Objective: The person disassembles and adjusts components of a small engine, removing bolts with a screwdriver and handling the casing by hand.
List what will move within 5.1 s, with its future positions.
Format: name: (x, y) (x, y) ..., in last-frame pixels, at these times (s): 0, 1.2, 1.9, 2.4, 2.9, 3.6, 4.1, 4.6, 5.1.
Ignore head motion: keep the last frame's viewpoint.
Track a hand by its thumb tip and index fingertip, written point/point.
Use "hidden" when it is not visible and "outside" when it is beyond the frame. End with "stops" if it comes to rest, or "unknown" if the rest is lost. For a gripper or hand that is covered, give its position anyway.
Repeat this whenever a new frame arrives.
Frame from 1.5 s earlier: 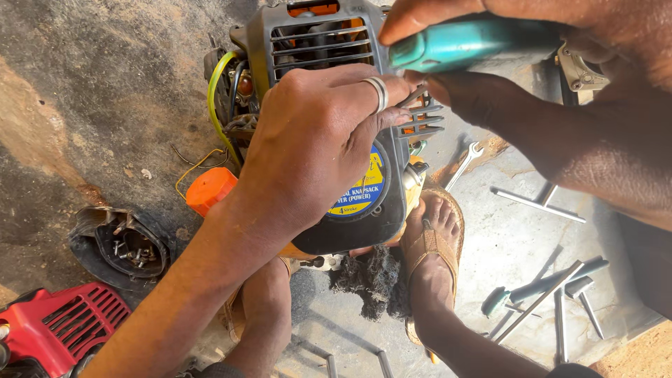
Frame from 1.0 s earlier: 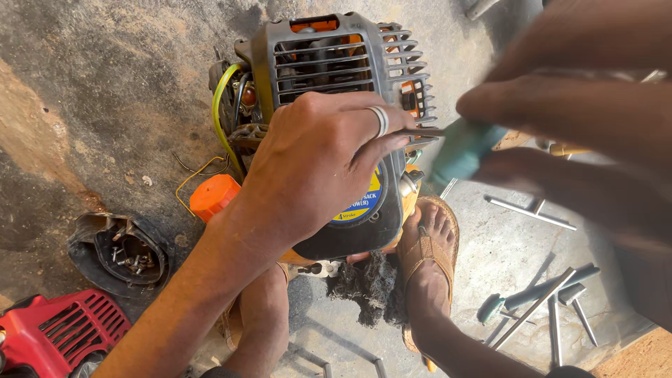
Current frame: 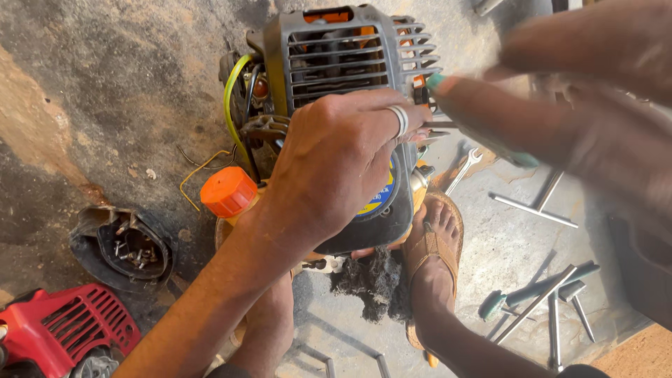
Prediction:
teal T-handle wrench: (478, 128) (486, 96) (474, 119) (445, 98) (477, 152) (464, 132) (465, 142) (418, 103) (454, 141)
left hand: (395, 138)/(421, 118) (384, 144)/(412, 118) (386, 151)/(413, 122) (380, 143)/(406, 119) (387, 140)/(411, 116) (382, 142)/(411, 120) (376, 142)/(409, 120) (374, 141)/(405, 123) (369, 141)/(398, 124)
right hand: (472, 169)/(471, 125) (485, 114)/(485, 93) (470, 168)/(487, 146) (443, 151)/(444, 127) (445, 155)/(449, 131) (481, 158)/(487, 141) (445, 142)/(456, 127) (464, 153)/(480, 140) (457, 143)/(476, 133)

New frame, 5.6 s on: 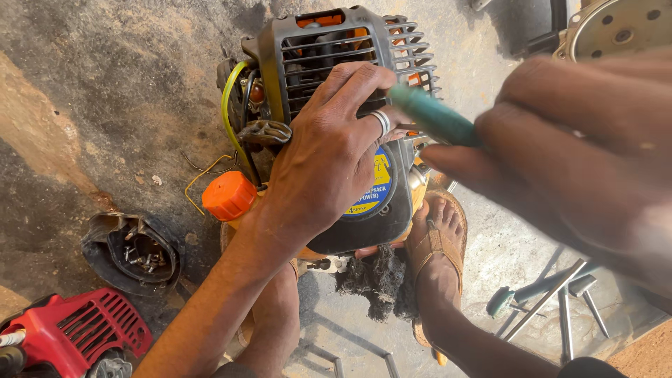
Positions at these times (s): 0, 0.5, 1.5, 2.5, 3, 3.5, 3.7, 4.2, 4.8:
small KisanKraft sprayer engine: (329, 131) (329, 131) (329, 131) (343, 128) (344, 128) (337, 128) (341, 129) (338, 126) (345, 124)
teal T-handle wrench: (439, 119) (448, 118) (423, 135) (468, 92) (523, 37) (464, 166) (457, 171) (531, 133) (521, 181)
left hand: (370, 139)/(403, 116) (374, 138)/(404, 117) (375, 132)/(404, 117) (423, 199)/(376, 97) (411, 179)/(371, 100) (409, 175)/(363, 97) (408, 174)/(357, 98) (407, 181)/(358, 102) (406, 189)/(368, 99)
right hand: (447, 151)/(473, 141) (450, 155)/(479, 149) (451, 130)/(489, 128) (429, 93)/(413, 114) (417, 46)/(396, 54) (434, 42)/(474, 123) (429, 20)/(459, 120) (459, 12)/(469, 77) (496, 173)/(500, 187)

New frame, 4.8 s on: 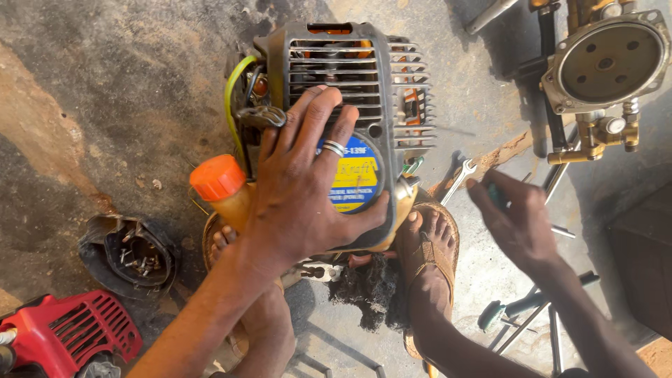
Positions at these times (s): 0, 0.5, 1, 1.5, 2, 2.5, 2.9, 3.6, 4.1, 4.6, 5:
small KisanKraft sprayer engine: (328, 134) (365, 125) (360, 126) (344, 129) (330, 120) stops
teal T-handle wrench: (494, 195) (482, 197) (470, 198) (460, 200) stops
small metal screw: hidden hidden hidden hidden hidden hidden hidden (229, 228) (325, 205) (389, 190) (386, 189)
left hand: (383, 196)/(349, 113) (393, 191)/(392, 108) (377, 188)/(397, 106) (355, 195)/(385, 115) (202, 201)/(185, 177) (114, 272)/(110, 255) (123, 257)/(118, 244) (219, 245)/(213, 227) (391, 240)/(404, 204) (380, 220)/(385, 195) (373, 225)/(379, 197)
right hand: (473, 188)/(477, 202) (432, 198)/(441, 175) (419, 183)/(430, 166) (395, 197)/(415, 189) (397, 195)/(413, 183) (389, 190)/(399, 173) (393, 192)/(407, 178) (380, 195)/(401, 187) (386, 193)/(406, 183) (387, 195)/(407, 183) (386, 197)/(402, 181)

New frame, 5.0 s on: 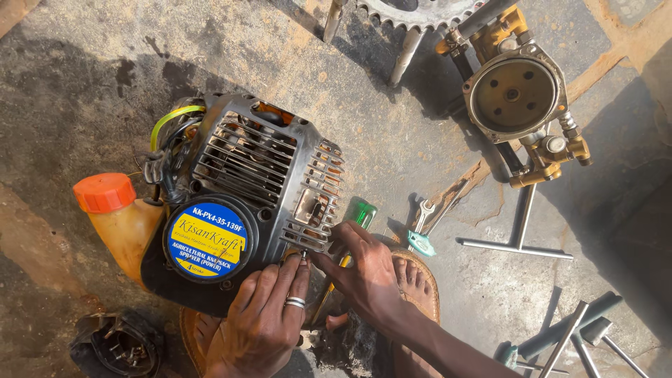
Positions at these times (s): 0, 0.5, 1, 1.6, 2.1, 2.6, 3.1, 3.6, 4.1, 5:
green-handled screwdriver with yellow shaft: (350, 239) (350, 239) (348, 249) (404, 252) (506, 249) (479, 238) (453, 250) (427, 247) (415, 274) (401, 247)
left hand: (298, 291)/(298, 262) (299, 282)/(299, 254) (300, 284)/(304, 262) (323, 346)/(336, 312) (329, 318)/(321, 255) (314, 295)/(324, 248) (297, 294)/(319, 246) (295, 294)/(318, 244) (297, 293)/(317, 242) (287, 282)/(330, 244)
right hand: (315, 259)/(331, 239) (315, 259)/(330, 238) (357, 253)/(344, 229) (437, 272)/(409, 247) (508, 258)/(514, 232) (480, 258)/(489, 227) (450, 277)/(461, 240) (407, 287)/(420, 237) (398, 326)/(392, 303) (375, 304)/(362, 262)

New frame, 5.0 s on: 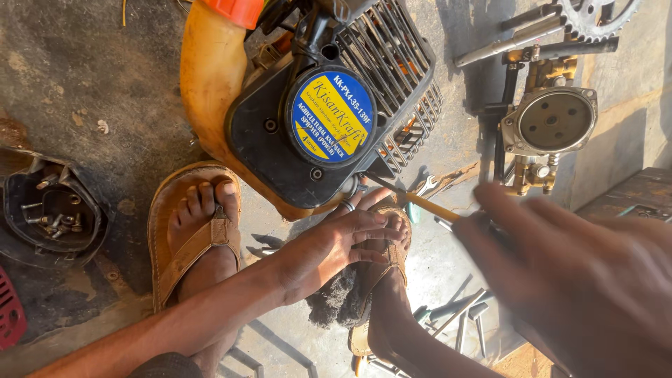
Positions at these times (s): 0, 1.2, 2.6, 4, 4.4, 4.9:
green-handled screwdriver with yellow shaft: (462, 220) (455, 182) (448, 195) (437, 199) (450, 205) (451, 209)
right hand: (487, 264)/(486, 221) (472, 245)/(488, 194) (498, 259)/(503, 214) (470, 243)/(483, 201) (476, 260)/(487, 214) (443, 276)/(486, 210)

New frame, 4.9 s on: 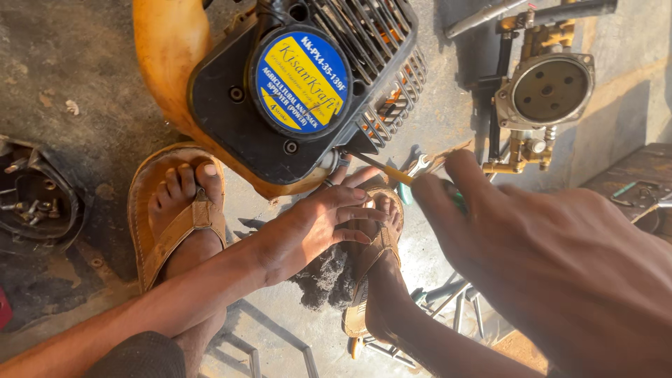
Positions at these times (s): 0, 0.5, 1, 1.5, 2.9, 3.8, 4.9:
small KisanKraft sprayer engine: (289, 68) (289, 68) (289, 68) (289, 68) (289, 68) (289, 68) (327, 63)
green-handled screwdriver with yellow shaft: (436, 187) (432, 187) (418, 177) (427, 171) (420, 171) (439, 176) (420, 161)
left hand: (355, 194)/(371, 168) (352, 193)/(365, 166) (352, 194)/(368, 165) (351, 193)/(367, 161) (352, 191)/(375, 167) (348, 186)/(374, 165) (378, 75)/(377, 34)
right hand: (429, 259)/(472, 187) (425, 276)/(496, 234) (411, 244)/(464, 199) (439, 249)/(465, 174) (380, 267)/(461, 162) (433, 211)/(456, 174) (487, 219)/(515, 222)

